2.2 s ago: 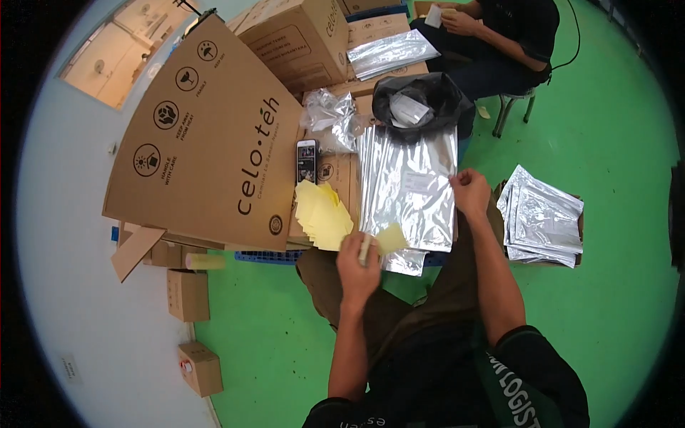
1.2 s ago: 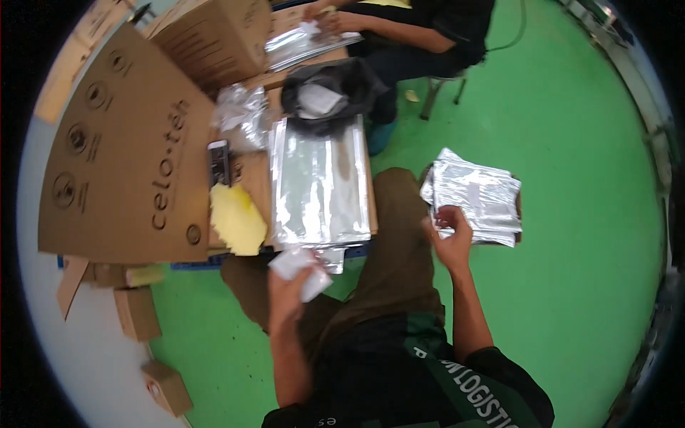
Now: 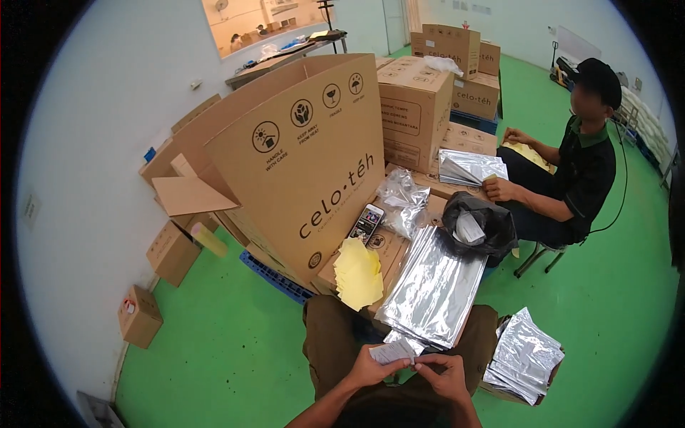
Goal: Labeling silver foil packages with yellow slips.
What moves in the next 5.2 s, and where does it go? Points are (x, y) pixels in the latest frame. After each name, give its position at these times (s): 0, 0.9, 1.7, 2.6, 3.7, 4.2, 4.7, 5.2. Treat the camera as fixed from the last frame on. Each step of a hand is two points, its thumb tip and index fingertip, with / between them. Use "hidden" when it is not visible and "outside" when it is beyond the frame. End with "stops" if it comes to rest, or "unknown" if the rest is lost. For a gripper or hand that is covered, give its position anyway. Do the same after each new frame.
stack of white labels: (392, 352) (384, 366) (385, 371) (400, 338) (327, 286) (331, 290) (388, 328) (386, 338)
silver foil pouch: (437, 287) (437, 287) (437, 287) (437, 287) (507, 331) (527, 354) stops
white printed label: hidden hidden (382, 372) (436, 282) (502, 338) hidden hidden hidden
yellow backing slip: hidden hidden hidden (406, 352) (353, 287) (359, 277) hidden hidden
left hand: (407, 361)/(407, 355) (402, 374)/(399, 370) (402, 386)/(406, 379) (402, 342)/(400, 336) (337, 292)/(333, 284) (337, 292)/(340, 276) (404, 331)/(403, 318) (402, 337)/(399, 337)
right hand: (418, 364)/(416, 360) (412, 375)/(409, 371) (402, 378)/(418, 371) (436, 280)/(457, 285) (522, 347)/(519, 353) (516, 376)/(517, 381) (511, 370)/(511, 373) (413, 355)/(409, 350)

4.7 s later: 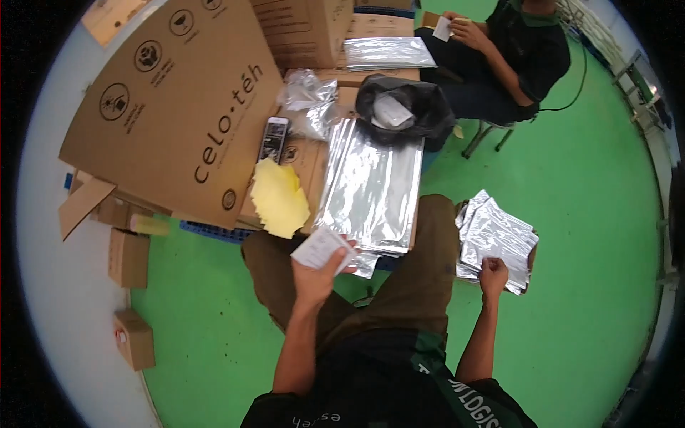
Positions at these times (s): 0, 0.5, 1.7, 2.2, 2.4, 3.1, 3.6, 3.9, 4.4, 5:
stack of white labels: (323, 250) (322, 264) (331, 278) (329, 279) (326, 280) (328, 276) (329, 271) (316, 254) (346, 252) (340, 249)
white printed label: hidden hidden hidden hidden hidden hidden (328, 271) (356, 250) (373, 184) (375, 188)
left hand: (342, 249)/(337, 234) (339, 258)/(337, 259) (361, 283)/(358, 278) (357, 278)/(354, 273) (355, 277)/(352, 273) (353, 280)/(350, 277) (356, 275)/(358, 258) (341, 250)/(334, 241) (353, 250)/(345, 248) (351, 245)/(344, 243)
right hand: (485, 259)/(486, 262) (360, 276)/(354, 270) (369, 284)/(366, 282) (367, 279)/(361, 277) (364, 278)/(358, 277) (363, 282)/(359, 280) (362, 273)/(368, 270) (370, 262)/(375, 248) (367, 180)/(396, 176) (405, 190)/(416, 193)

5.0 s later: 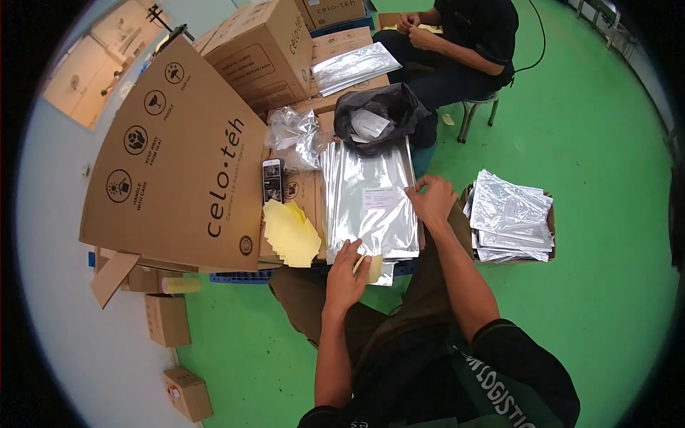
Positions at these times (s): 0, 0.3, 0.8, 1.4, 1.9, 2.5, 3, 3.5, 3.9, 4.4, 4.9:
stack of white labels: (359, 264) (356, 264) (265, 257) (320, 271) (344, 284) (346, 294) (347, 294) (344, 282) (325, 269) (365, 265) (360, 263)
silver foil pouch: (374, 203) (380, 205) (504, 201) (511, 218) (511, 218) (511, 218) (511, 218) (511, 218) (511, 218) hidden hidden
white printed label: (379, 199) (387, 203) (510, 204) hidden hidden hidden hidden hidden hidden hidden hidden
white printed label: hidden hidden hidden hidden hidden hidden hidden (346, 283) (400, 234) (382, 198) (383, 201)
yellow backing slip: (374, 269) (376, 266) (286, 244) (295, 234) hidden hidden hidden hidden hidden hidden hidden
yellow backing slip: hidden hidden hidden hidden hidden hidden hidden hidden (348, 257) (382, 270) (380, 267)
left hand: (368, 259)/(361, 257) (365, 258)/(359, 244) (275, 254)/(268, 249) (332, 271)/(325, 255) (363, 277)/(361, 271) (372, 292)/(368, 287) (371, 293)/(368, 290) (371, 283)/(368, 274) (333, 259)/(331, 261) (371, 264)/(365, 265) (366, 261)/(361, 258)
right hand: (407, 193)/(419, 193) (415, 196)/(424, 196) (525, 223)/(523, 227) (484, 232)/(491, 240) (377, 274)/(376, 269) (381, 291)/(378, 289) (381, 294)/(378, 289) (375, 286)/(384, 278) (402, 227)/(413, 228) (380, 197)/(400, 193) (411, 194)/(421, 194)

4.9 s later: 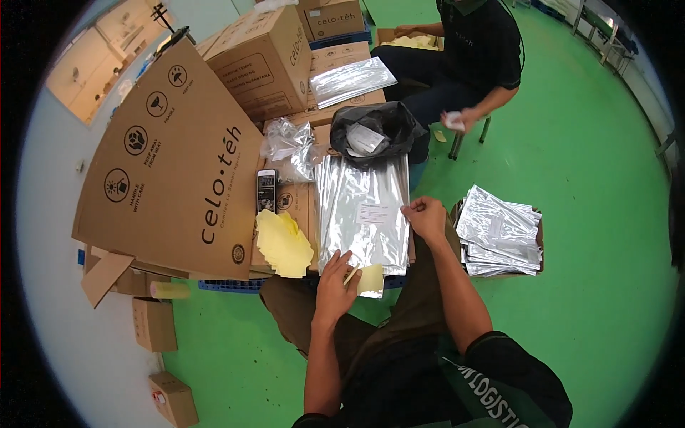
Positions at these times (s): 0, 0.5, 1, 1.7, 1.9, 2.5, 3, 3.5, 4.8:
stack of white labels: (351, 275) (270, 266) (277, 275) (334, 290) (334, 293) (336, 299) (344, 311) (337, 289) (346, 279)
silver foil pouch: (366, 216) (489, 218) (499, 232) stops
white printed label: (375, 215) (495, 220) (498, 239) hidden hidden hidden hidden hidden hidden
white printed label: hidden hidden hidden hidden hidden hidden (344, 311) (349, 288) (367, 214)
yellow backing slip: (370, 279) (290, 255) (285, 243) hidden hidden hidden hidden hidden hidden
left hand: (357, 273)/(352, 270) (277, 262)/(273, 263) (284, 275)/(282, 263) (357, 288)/(352, 282) (356, 291)/(353, 286) (360, 301)/(358, 296) (372, 316)/(372, 304) (358, 286)/(346, 279) (353, 275)/(350, 263)
right hand: (402, 208)/(412, 209) (507, 237)/(511, 242) (486, 261)/(497, 265) (370, 287)/(365, 285) (368, 294)/(364, 288) (372, 302)/(367, 298) (373, 312)/(381, 303) (372, 299)/(370, 289) (397, 209)/(408, 210)

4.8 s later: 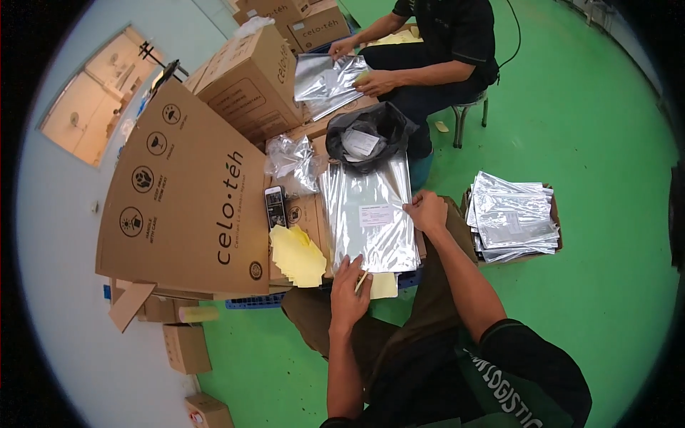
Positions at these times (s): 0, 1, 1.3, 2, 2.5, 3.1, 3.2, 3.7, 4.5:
stack of white labels: (361, 282) (280, 276) (307, 281) (340, 295) (356, 303) (359, 303) (361, 304) (359, 290) (383, 284)
silver foil pouch: (370, 217) (506, 236) hidden hidden hidden hidden hidden hidden hidden
white printed label: hidden hidden hidden hidden hidden hidden (361, 304) (362, 289) (374, 216)
yellow backing slip: (383, 285) (301, 258) hidden hidden hidden hidden hidden hidden hidden
left hand: (368, 277)/(363, 266) (281, 275)/(278, 264) (316, 277)/(311, 265) (363, 292)/(358, 286) (379, 297)/(375, 293) (381, 301)/(378, 296) (382, 305)/(380, 296) (381, 285)/(374, 279) (386, 283)/(378, 285)
right hand: (404, 207)/(416, 206) (518, 236)/(519, 242) (489, 249)/(500, 253) (379, 290)/(372, 285) (386, 294)/(383, 286) (388, 297)/(390, 283) (390, 303)/(392, 283) (389, 292)/(386, 270) (363, 218)/(383, 187)

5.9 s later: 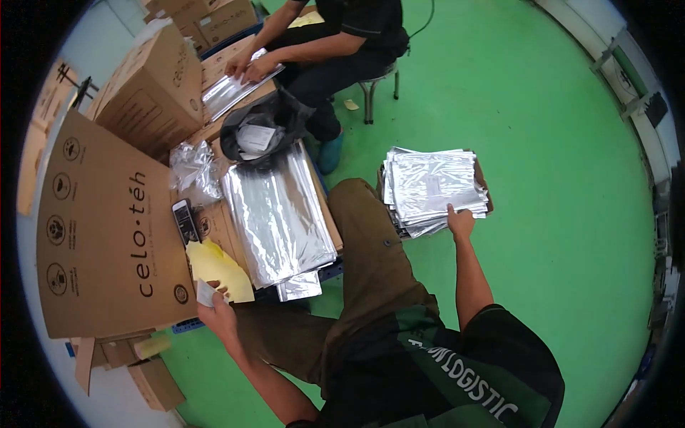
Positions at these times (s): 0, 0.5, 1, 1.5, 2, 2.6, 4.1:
stack of white labels: (207, 293) (264, 298) (268, 310) (273, 312) (275, 310) (268, 303) (286, 296)
silver foil pouch: (433, 184) (410, 202) (410, 202) (410, 202) hidden hidden hidden
white printed label: hidden hidden hidden hidden (281, 307) (275, 299) (292, 213)
left hand: (216, 295)/(207, 283) (282, 287)/(276, 282) (285, 298)/(281, 294) (294, 303)/(291, 298) (296, 303)/(293, 300) (288, 294)/(282, 290) (295, 288)/(287, 288)
right hand: (448, 208)/(455, 212) (315, 270)/(308, 268) (297, 298)/(296, 294) (303, 300)/(299, 298) (306, 302)/(300, 297) (293, 303)/(286, 293) (323, 197)/(335, 195)

